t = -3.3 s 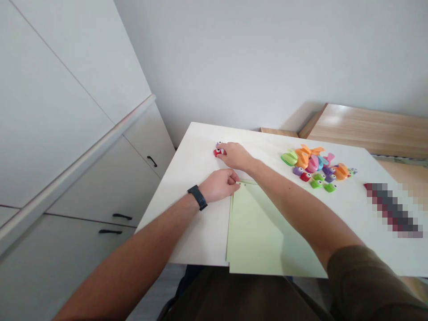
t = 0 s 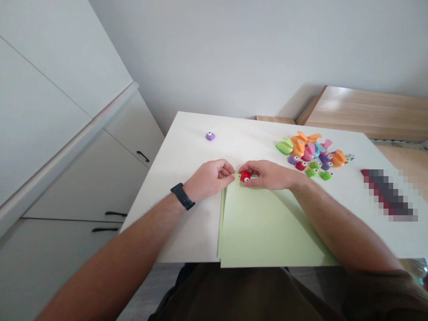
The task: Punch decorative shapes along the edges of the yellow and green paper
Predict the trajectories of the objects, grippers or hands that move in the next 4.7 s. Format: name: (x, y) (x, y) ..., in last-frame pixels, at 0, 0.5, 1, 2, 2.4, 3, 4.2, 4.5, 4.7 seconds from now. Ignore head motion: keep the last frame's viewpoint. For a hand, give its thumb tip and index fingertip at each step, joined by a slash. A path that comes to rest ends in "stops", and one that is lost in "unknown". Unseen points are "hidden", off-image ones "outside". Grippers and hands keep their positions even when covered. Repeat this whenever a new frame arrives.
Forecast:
red craft punch: (245, 177) (246, 178) (245, 177) (246, 178) (246, 178) (247, 176) (247, 167) stops
right hand: (246, 185)/(241, 176) (246, 187)/(243, 178) (246, 187)/(241, 180) (244, 186)/(241, 180) (244, 186)/(241, 180) (250, 184)/(242, 177) (247, 171)/(242, 168) (249, 168)/(244, 166) (249, 168)/(244, 167)

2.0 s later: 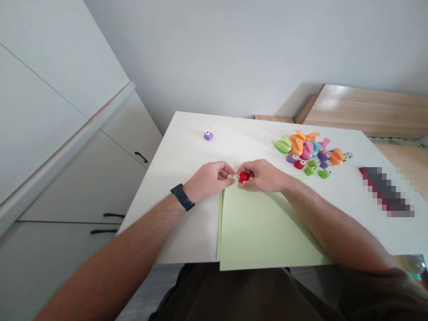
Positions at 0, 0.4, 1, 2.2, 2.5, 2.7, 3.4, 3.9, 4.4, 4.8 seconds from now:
red craft punch: (244, 177) (244, 177) (245, 175) (245, 167) (247, 165) (247, 166) (270, 157) (318, 163) (331, 175) (320, 179)
right hand: (243, 186)/(240, 180) (243, 186)/(240, 180) (248, 183)/(240, 177) (245, 171)/(240, 168) (247, 167)/(243, 166) (247, 168)/(243, 167) (269, 163)/(264, 153) (321, 167)/(323, 161) (331, 178)/(336, 175) (321, 179)/(326, 178)

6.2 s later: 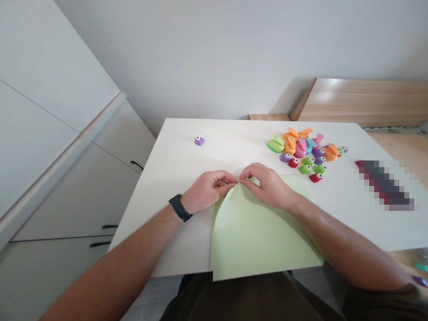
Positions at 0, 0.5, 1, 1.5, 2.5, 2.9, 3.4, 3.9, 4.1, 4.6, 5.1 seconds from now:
left hand: (239, 187)/(238, 185) (239, 189)/(240, 186) (240, 188)/(241, 187) (240, 188)/(239, 188) (238, 187)/(236, 190) (238, 187)/(236, 190) (237, 187)/(236, 190) (237, 186)/(235, 189) (237, 185)/(234, 187) (230, 170)/(231, 166) (234, 170)/(231, 171)

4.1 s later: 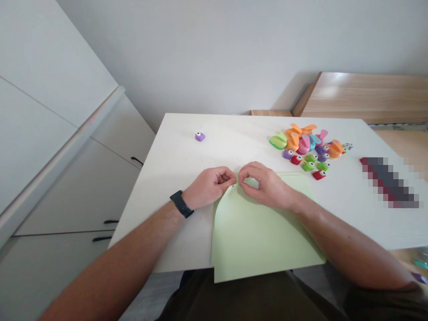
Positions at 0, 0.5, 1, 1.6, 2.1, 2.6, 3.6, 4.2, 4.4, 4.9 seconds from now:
purple craft punch: (200, 136) (200, 136) (200, 136) (200, 136) (200, 136) (200, 136) (200, 136) (199, 136) (202, 136) (234, 163)
left hand: (238, 182)/(235, 184) (231, 167)/(232, 162) (235, 167)/(232, 168) (239, 161)/(239, 161) (234, 165)/(230, 173) (229, 181)/(228, 179) (223, 184)/(220, 183) stops
right hand: (244, 184)/(241, 185) (246, 185)/(241, 185) (246, 185)/(241, 185) (246, 185)/(242, 185) (245, 185)/(241, 182) (246, 182)/(241, 180) (238, 152)/(235, 147) (195, 137)/(200, 135) (197, 136)/(200, 134) (235, 171)/(233, 157)

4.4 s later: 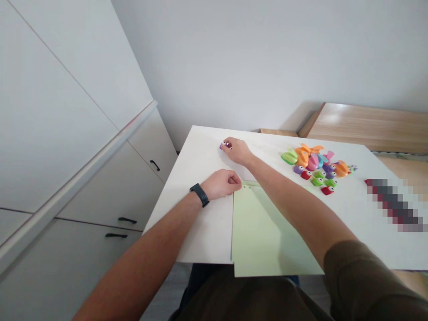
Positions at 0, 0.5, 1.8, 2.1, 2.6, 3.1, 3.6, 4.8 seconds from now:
purple craft punch: (225, 146) (255, 170) (259, 182) (259, 184) stops
right hand: (222, 145)/(223, 144) (256, 176)/(254, 164) (260, 188)/(254, 177) (261, 193)/(252, 181) (260, 192)/(254, 185) (260, 193)/(256, 187) stops

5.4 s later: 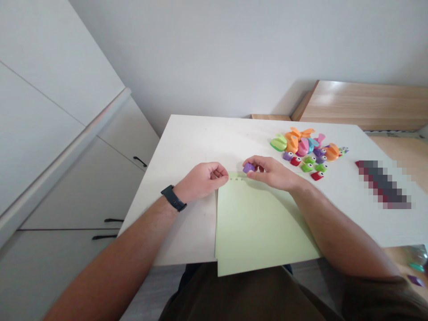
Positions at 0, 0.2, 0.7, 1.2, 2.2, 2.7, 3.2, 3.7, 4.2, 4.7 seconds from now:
purple craft punch: (248, 168) (251, 164) (253, 160) (250, 161) (240, 157) (272, 142) (273, 141) (273, 141) (270, 158) (261, 167)
right hand: (250, 175)/(244, 169) (251, 168)/(247, 166) (255, 156)/(249, 163) (250, 161)/(249, 162) (243, 154)/(237, 157) (277, 138)/(269, 145) unknown

